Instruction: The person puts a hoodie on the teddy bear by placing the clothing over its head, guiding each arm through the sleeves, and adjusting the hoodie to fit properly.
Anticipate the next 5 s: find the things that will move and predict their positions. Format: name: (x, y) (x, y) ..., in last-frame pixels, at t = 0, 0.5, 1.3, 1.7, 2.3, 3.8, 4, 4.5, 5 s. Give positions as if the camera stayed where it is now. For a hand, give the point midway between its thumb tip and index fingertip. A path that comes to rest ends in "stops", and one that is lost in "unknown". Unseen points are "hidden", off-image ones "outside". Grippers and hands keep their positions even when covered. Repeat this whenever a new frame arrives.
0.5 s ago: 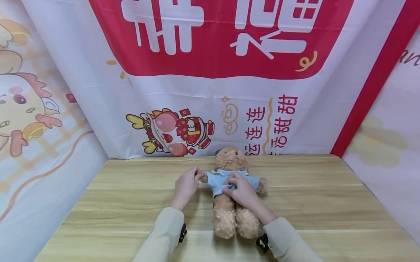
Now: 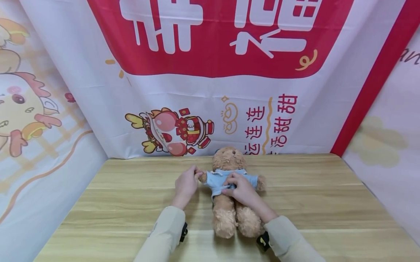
left hand: (197, 173) (198, 173) (206, 174) (207, 174) (206, 176) (202, 176) stops
right hand: (218, 189) (219, 187) (238, 187) (238, 192) (248, 175) (253, 176) (249, 174) (248, 177) (248, 173)

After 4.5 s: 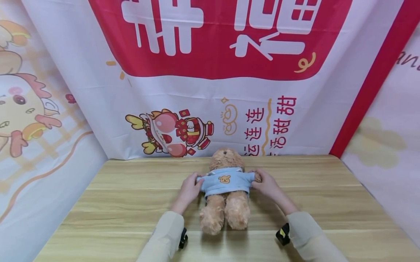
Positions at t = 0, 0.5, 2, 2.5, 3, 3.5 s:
tan teddy bear: (226, 190) (227, 190) (228, 190) (229, 187) (231, 182) (231, 182)
left hand: (201, 177) (202, 176) (202, 179) (201, 175) (205, 171) (213, 182)
right hand: (248, 177) (247, 173) (247, 177) (246, 174) (239, 176) (241, 181)

